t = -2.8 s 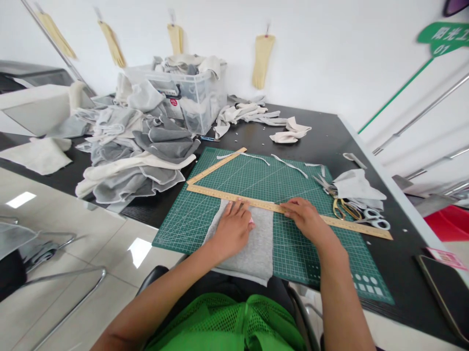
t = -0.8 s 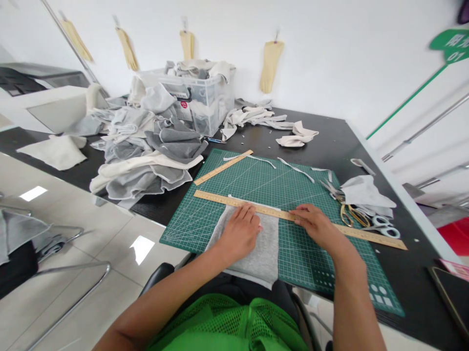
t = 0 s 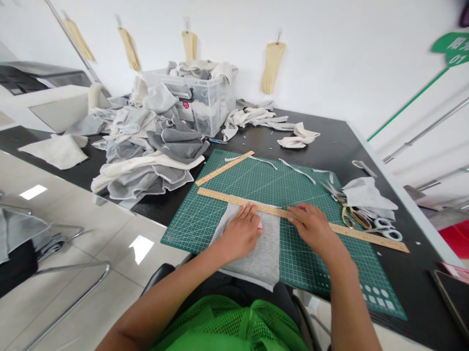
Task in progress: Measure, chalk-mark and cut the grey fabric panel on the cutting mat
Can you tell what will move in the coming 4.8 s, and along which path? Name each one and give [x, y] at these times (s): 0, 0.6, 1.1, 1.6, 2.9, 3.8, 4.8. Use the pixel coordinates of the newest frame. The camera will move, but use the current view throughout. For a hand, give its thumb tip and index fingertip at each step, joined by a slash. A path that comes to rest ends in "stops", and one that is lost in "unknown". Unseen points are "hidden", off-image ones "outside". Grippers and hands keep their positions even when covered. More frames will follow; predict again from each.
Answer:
right hand: [292, 218]/[285, 211] [290, 215]/[283, 212] [292, 216]/[285, 213] [293, 215]/[285, 211] [293, 214]/[286, 211] [293, 215]/[286, 211] [270, 218]/[260, 212]

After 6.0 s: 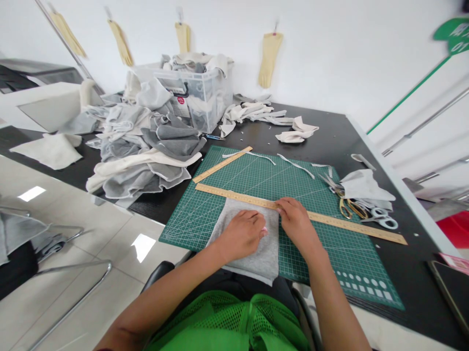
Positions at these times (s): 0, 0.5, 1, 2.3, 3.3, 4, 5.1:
pink tailor's chalk: [265, 230] [259, 223] [259, 223] [225, 193] [231, 199] stops
left hand: [266, 231]/[263, 229] [261, 224]/[259, 222] [260, 225]/[258, 217] [229, 192]/[227, 195] [233, 201]/[237, 196] [234, 204]/[236, 202] [233, 197]/[236, 203]
right hand: [282, 208]/[274, 204] [285, 208]/[276, 202] [278, 210]/[269, 203] [276, 215]/[263, 211] stops

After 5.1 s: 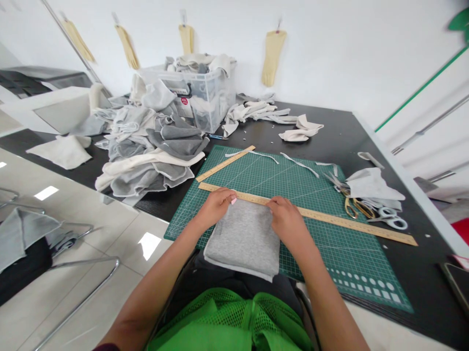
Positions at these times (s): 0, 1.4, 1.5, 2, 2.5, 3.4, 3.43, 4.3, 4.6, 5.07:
pink tailor's chalk: [233, 201] [231, 200] [230, 199] [235, 202] [225, 192] [229, 195] [229, 195] stops
left hand: [235, 196]/[238, 202] [233, 195]/[236, 200] [233, 194]/[236, 197] [238, 205]/[240, 203] [227, 194]/[231, 193] [231, 198]/[233, 197] [231, 198]/[233, 197] [231, 199]/[233, 197] [232, 200]/[232, 200] [233, 203]/[233, 194]

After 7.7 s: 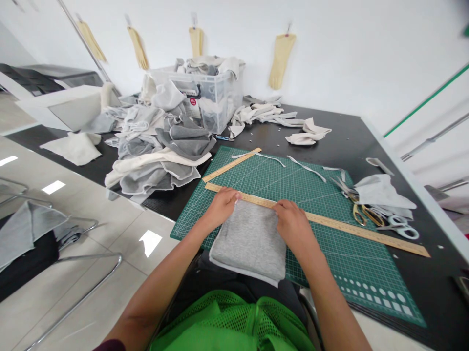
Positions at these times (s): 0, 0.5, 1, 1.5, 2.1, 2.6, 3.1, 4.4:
pink tailor's chalk: [237, 197] [236, 199] [237, 200] [236, 201] [236, 200] [235, 201] [229, 189] [260, 242]
left hand: [239, 195]/[238, 205] [238, 193]/[239, 202] [240, 194]/[239, 204] [237, 194]/[238, 204] [239, 193]/[237, 204] [237, 193]/[238, 204] [228, 184]/[234, 189] [269, 243]/[260, 247]
right hand: [284, 215]/[273, 212] [283, 214]/[273, 212] [284, 214]/[272, 211] [283, 214]/[273, 212] [284, 214]/[273, 212] [284, 214]/[273, 212] [284, 214]/[273, 211] [302, 213]/[298, 207]

